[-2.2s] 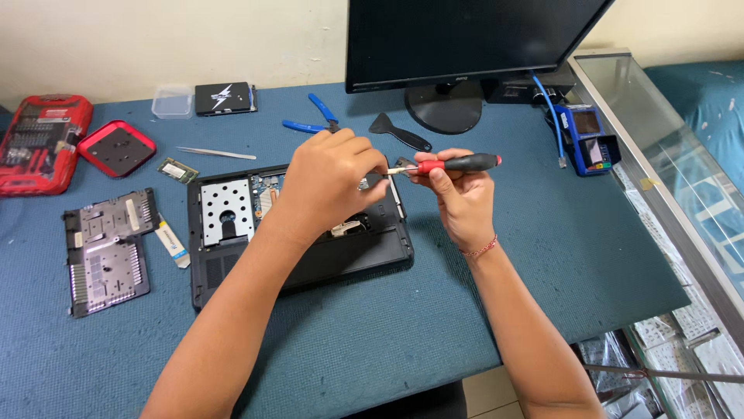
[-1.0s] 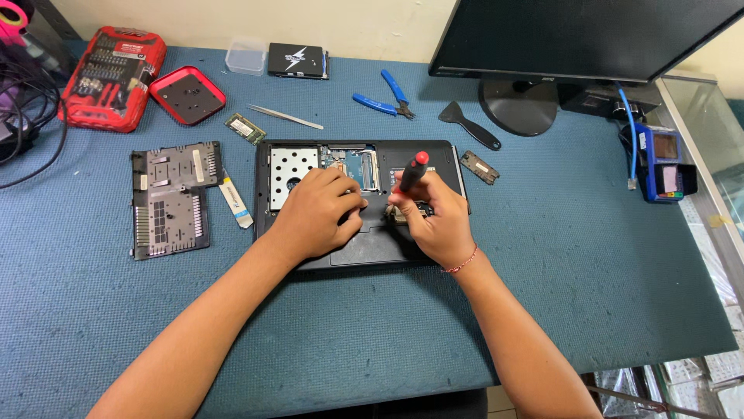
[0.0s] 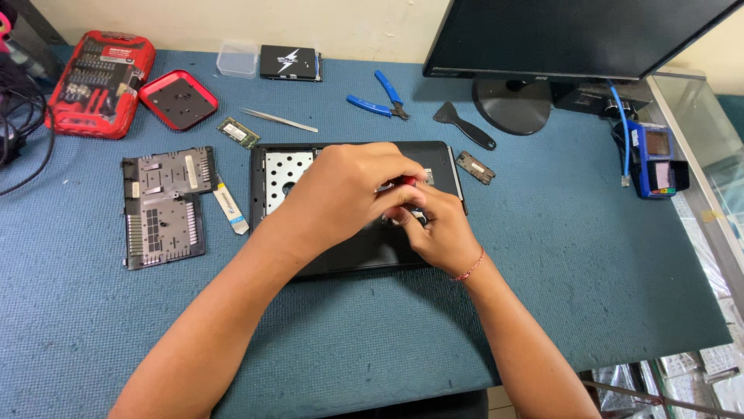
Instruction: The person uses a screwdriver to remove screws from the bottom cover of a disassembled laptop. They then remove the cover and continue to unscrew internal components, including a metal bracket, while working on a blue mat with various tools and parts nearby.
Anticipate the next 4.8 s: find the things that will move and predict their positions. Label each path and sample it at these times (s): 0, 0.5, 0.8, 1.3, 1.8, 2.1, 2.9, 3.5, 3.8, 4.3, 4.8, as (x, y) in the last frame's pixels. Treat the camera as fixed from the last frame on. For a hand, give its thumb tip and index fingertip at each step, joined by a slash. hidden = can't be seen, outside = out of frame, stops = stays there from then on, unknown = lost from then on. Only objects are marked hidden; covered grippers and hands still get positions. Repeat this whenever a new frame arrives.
left hand: (422, 188)/(415, 182) (425, 167)/(400, 177) (435, 173)/(391, 177) (404, 185)/(416, 183) (422, 165)/(408, 174) (426, 170)/(397, 177) (423, 188)/(430, 180) (428, 172)/(386, 178) (419, 181)/(413, 166) (405, 173)/(395, 177) (426, 176)/(405, 180)
right hand: (392, 208)/(393, 213) (375, 207)/(396, 186) (389, 201)/(396, 192) (392, 198)/(388, 198) (395, 202)/(391, 200) (387, 197)/(402, 201) (405, 204)/(400, 212) (387, 198)/(402, 200) (391, 192)/(387, 201) (395, 196)/(381, 202) (382, 203)/(395, 193)

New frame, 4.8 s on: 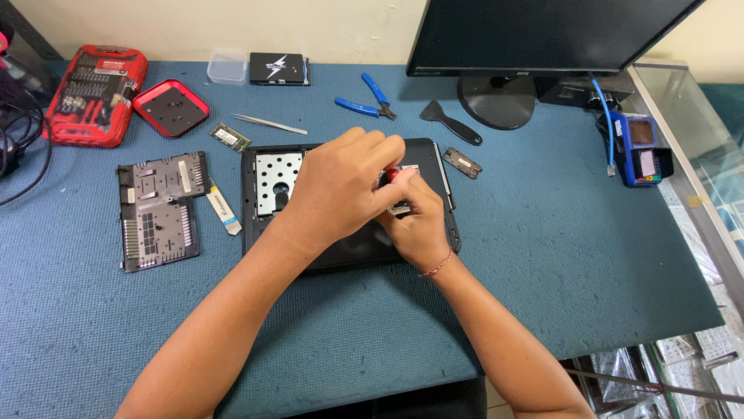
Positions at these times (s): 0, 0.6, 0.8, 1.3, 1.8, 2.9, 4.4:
left hand: (405, 169)/(385, 173) (384, 176)/(397, 163) (381, 168)/(398, 166) (403, 167)/(381, 167) (411, 163)/(377, 162) (400, 171)/(356, 177) (394, 159)/(372, 162)
right hand: (368, 199)/(380, 189) (383, 199)/(383, 198) (380, 198)/(375, 195) (363, 203)/(383, 186) (380, 199)/(379, 191) (374, 203)/(380, 178) (394, 189)/(392, 178)

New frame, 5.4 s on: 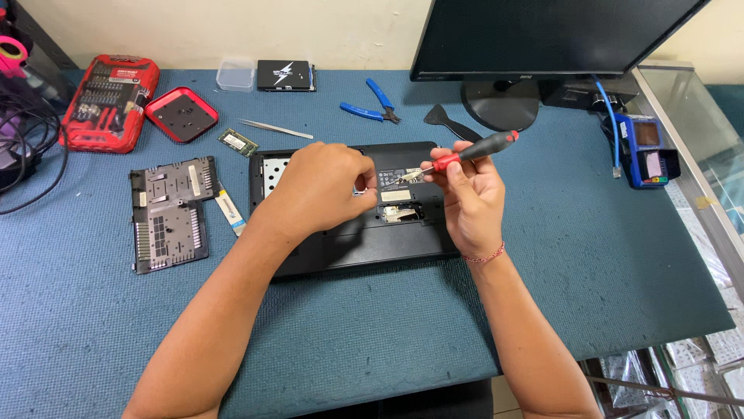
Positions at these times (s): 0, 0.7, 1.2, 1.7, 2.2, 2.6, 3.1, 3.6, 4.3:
red and black screwdriver: (458, 157) (439, 165) (336, 184) (323, 199) (324, 208) (326, 204) (317, 202) (319, 197) (317, 204)
left hand: (371, 190)/(361, 194) (352, 180)/(356, 165) (270, 202)/(274, 192) (254, 194)/(257, 184) (261, 198)/(263, 190) (288, 214)/(307, 189) (329, 203)/(317, 194) (344, 185)/(298, 193) (317, 191)/(315, 180)
right hand: (455, 164)/(458, 145) (432, 172)/(436, 154) (324, 199)/(333, 176) (315, 213)/(325, 194) (303, 222)/(327, 216) (308, 222)/(328, 222) (320, 221)/(322, 226) (316, 220)/(328, 208) (327, 214)/(317, 207)

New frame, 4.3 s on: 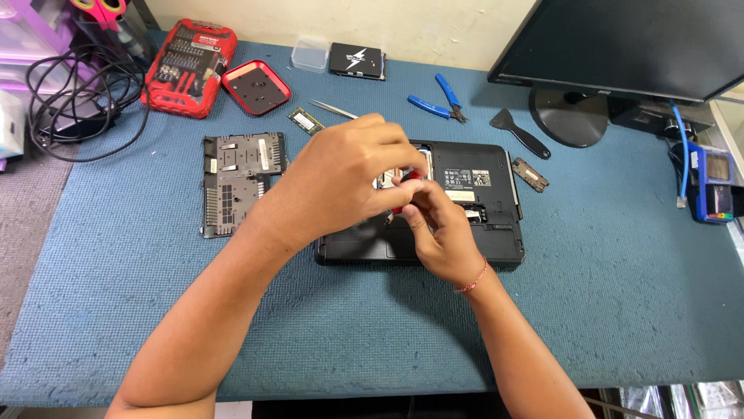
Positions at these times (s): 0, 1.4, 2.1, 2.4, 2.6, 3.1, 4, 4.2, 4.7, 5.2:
red and black screwdriver: (406, 193) (406, 195) (414, 190) (411, 190) (406, 188) (409, 194) (401, 194) (400, 195) (423, 183) (462, 169)
left hand: (420, 180)/(419, 170) (436, 188)/(402, 174) (419, 180)/(436, 169) (416, 173)/(418, 168) (424, 181)/(408, 172) (409, 185)/(427, 172) (444, 193)/(386, 187) (428, 181)/(382, 185) (395, 153)/(388, 159) (381, 199)/(375, 202)
right hand: (405, 204)/(397, 196) (385, 212)/(405, 202) (407, 203)/(402, 186) (402, 209)/(400, 189) (380, 219)/(400, 208) (396, 212)/(389, 182) (385, 217)/(401, 196) (388, 211)/(399, 193) (415, 199)/(417, 175) (468, 176)/(468, 151)

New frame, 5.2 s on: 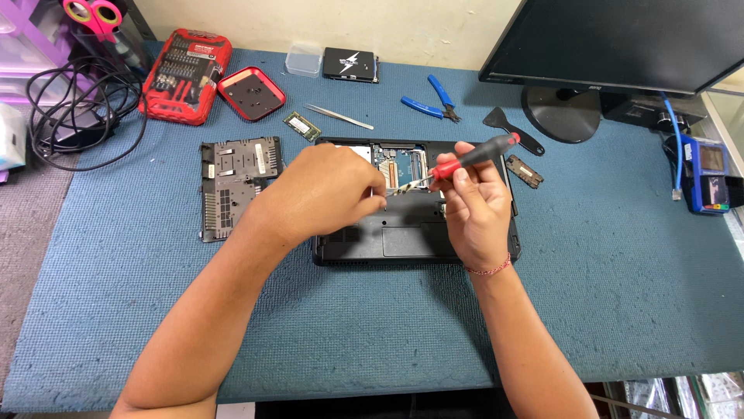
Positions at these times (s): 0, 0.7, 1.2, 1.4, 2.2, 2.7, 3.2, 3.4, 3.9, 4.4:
red and black screwdriver: (453, 166) (465, 165) (435, 180) (384, 201) (304, 217) (302, 211) (321, 218) (326, 219) (330, 217) (315, 223)
left hand: (374, 198)/(370, 201) (410, 214)/(409, 171) (353, 204)/(355, 192) (342, 191)/(351, 178) (307, 216)/(333, 209) (304, 220)/(318, 217) (315, 234)/(328, 228) (328, 236)/(326, 229) (341, 214)/(334, 211) (300, 218)/(334, 189)
right hand: (460, 173)/(459, 148) (461, 177)/(463, 154) (431, 188)/(439, 165) (377, 211)/(385, 190) (300, 247)/(306, 228) (308, 241)/(306, 236) (329, 237)/(314, 244) (341, 236)/(329, 250) (318, 229)/(321, 222) (310, 235)/(313, 238)

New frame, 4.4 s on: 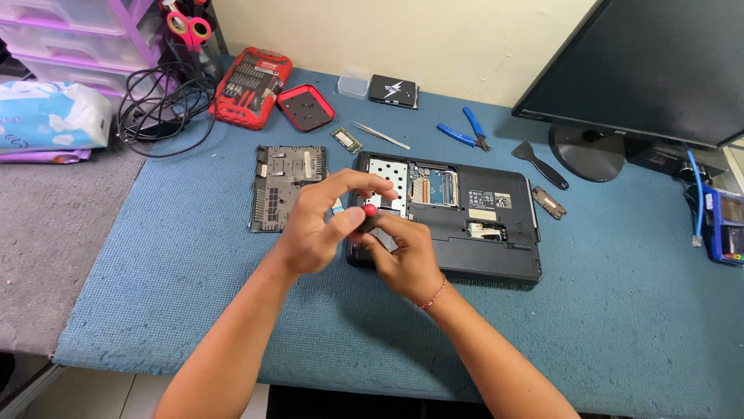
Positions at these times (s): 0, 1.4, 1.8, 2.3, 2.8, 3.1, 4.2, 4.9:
left hand: (363, 210)/(390, 191) (386, 209)/(361, 208) (357, 214)/(380, 200) (377, 218)/(365, 203) (388, 218)/(352, 209) (364, 208)/(385, 200) (397, 219)/(362, 209) (370, 221)/(372, 213)
right hand: (356, 232)/(358, 236) (355, 235)/(362, 236) (364, 236)/(355, 228) (358, 237)/(345, 223) (361, 228)/(363, 225) (363, 228)/(355, 222) (357, 229)/(363, 223) (361, 230)/(353, 199)

